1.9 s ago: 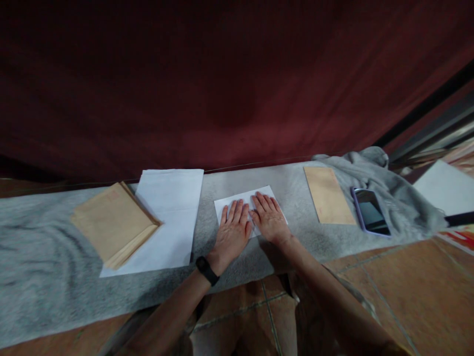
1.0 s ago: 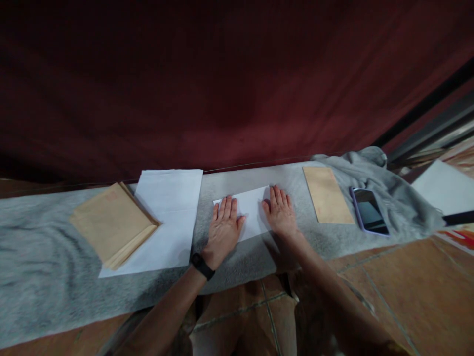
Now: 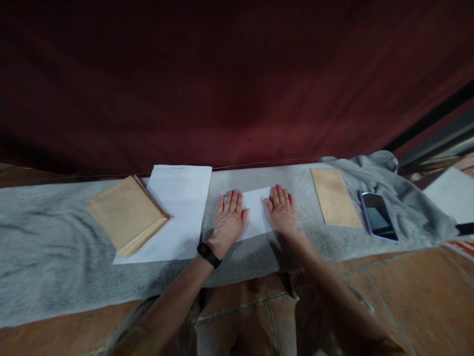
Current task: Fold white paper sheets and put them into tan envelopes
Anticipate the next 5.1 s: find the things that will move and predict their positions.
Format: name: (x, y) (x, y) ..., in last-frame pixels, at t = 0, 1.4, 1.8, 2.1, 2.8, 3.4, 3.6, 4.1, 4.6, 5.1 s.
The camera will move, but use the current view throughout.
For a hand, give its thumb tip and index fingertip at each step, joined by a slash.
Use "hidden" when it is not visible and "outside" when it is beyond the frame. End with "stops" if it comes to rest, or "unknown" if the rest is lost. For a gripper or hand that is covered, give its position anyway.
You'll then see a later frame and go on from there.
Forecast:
left hand: (246, 211)/(241, 196) (250, 218)/(244, 201) (246, 214)/(243, 198) (251, 217)/(249, 201) (251, 218)/(247, 201) (252, 217)/(248, 201) (252, 218)/(248, 202) (249, 221)/(257, 208) (264, 235)/(263, 216) (264, 236)/(265, 220)
right hand: (267, 200)/(273, 188) (277, 203)/(283, 190) (264, 210)/(266, 194) (261, 212)/(262, 197) (273, 207)/(276, 193) (284, 205)/(283, 201) (285, 207)/(284, 204) (285, 211)/(287, 211) stops

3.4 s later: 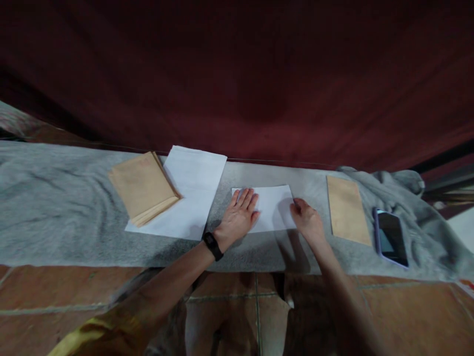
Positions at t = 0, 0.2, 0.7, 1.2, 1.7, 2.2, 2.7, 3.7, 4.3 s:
left hand: (259, 213)/(257, 197) (259, 213)/(257, 197) (255, 215)/(265, 205) (268, 233)/(270, 213) (267, 233)/(271, 218) (279, 232)/(278, 214) (268, 220)/(272, 206) (249, 200)/(245, 187) (260, 212)/(263, 198)
right hand: (293, 207)/(292, 203) (293, 209)/(292, 206) (292, 213)/(294, 214) (294, 213)/(293, 214) (296, 214)/(295, 213) (294, 212)/(295, 207) (265, 210)/(261, 200) (278, 207)/(285, 194) (264, 210)/(267, 196)

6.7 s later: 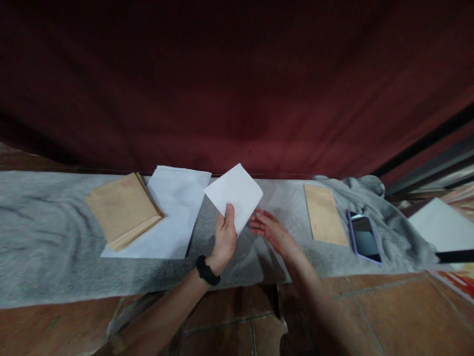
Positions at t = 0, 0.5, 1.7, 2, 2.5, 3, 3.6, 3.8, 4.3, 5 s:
folded white paper sheet: (236, 200) (245, 206) (252, 221) stops
left hand: (229, 204)/(232, 198) (232, 208)/(227, 198) (248, 227)/(250, 210) (244, 221)/(246, 206) (238, 217)/(234, 202) (246, 219)/(245, 204) (248, 220)/(249, 206) (246, 219)/(245, 205) (241, 217)/(238, 203) (245, 218)/(243, 205)
right hand: (257, 214)/(254, 212) (269, 214)/(271, 210) (247, 222)/(247, 209) (249, 221)/(250, 208) (260, 218)/(266, 205) (262, 215)/(267, 203) (251, 217)/(252, 205) (252, 217)/(254, 205) (260, 217)/(265, 204) (261, 216)/(264, 204)

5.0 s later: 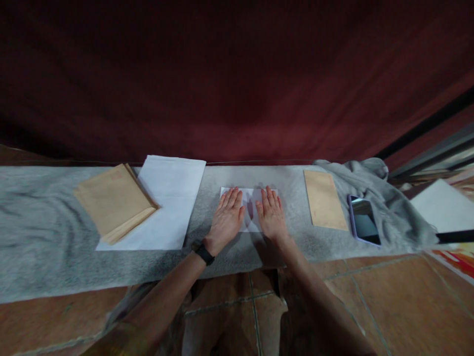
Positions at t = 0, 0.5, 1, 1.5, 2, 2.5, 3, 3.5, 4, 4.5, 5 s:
left hand: (242, 207)/(240, 193) (245, 211)/(248, 197) (242, 207)/(240, 193) (235, 203)/(230, 190) (248, 209)/(247, 195) (246, 211)/(246, 197) (243, 209)/(241, 194) (240, 207)/(236, 192) (239, 205)/(234, 191) (248, 215)/(249, 200) (248, 216)/(249, 201)
right hand: (259, 204)/(262, 191) (248, 207)/(249, 195) (254, 205)/(257, 193) (263, 205)/(268, 192) (254, 208)/(255, 195) (252, 209)/(254, 196) (257, 207)/(260, 194) (263, 207)/(267, 194) (268, 205)/(275, 194) (252, 212)/(254, 199) (253, 212)/(255, 198)

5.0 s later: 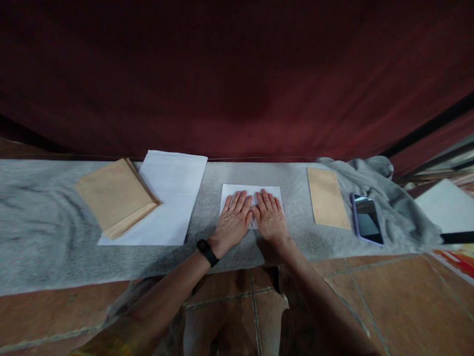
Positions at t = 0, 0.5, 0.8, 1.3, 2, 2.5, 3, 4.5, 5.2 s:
left hand: (249, 213)/(250, 199) (250, 213)/(251, 198) (251, 213)/(251, 198) (251, 213)/(251, 198) (252, 211)/(251, 196) (248, 208)/(250, 194) (243, 201)/(242, 187) (251, 216)/(254, 200) (250, 211)/(251, 197)
right hand: (254, 209)/(257, 195) (256, 208)/(259, 194) (256, 208)/(259, 194) (261, 205)/(264, 193) (260, 203)/(264, 189) (251, 204)/(253, 192) (256, 199)/(261, 187) (251, 210)/(253, 196) (254, 208)/(257, 194)

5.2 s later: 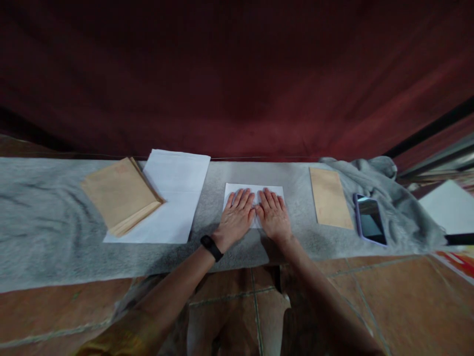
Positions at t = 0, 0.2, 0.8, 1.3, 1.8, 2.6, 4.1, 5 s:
right hand: (257, 207)/(260, 193) (258, 207)/(260, 193) (261, 206)/(264, 192) (261, 206)/(264, 192) (257, 204)/(258, 192) (253, 201)/(254, 189) (259, 208)/(260, 194) (275, 204)/(283, 191)

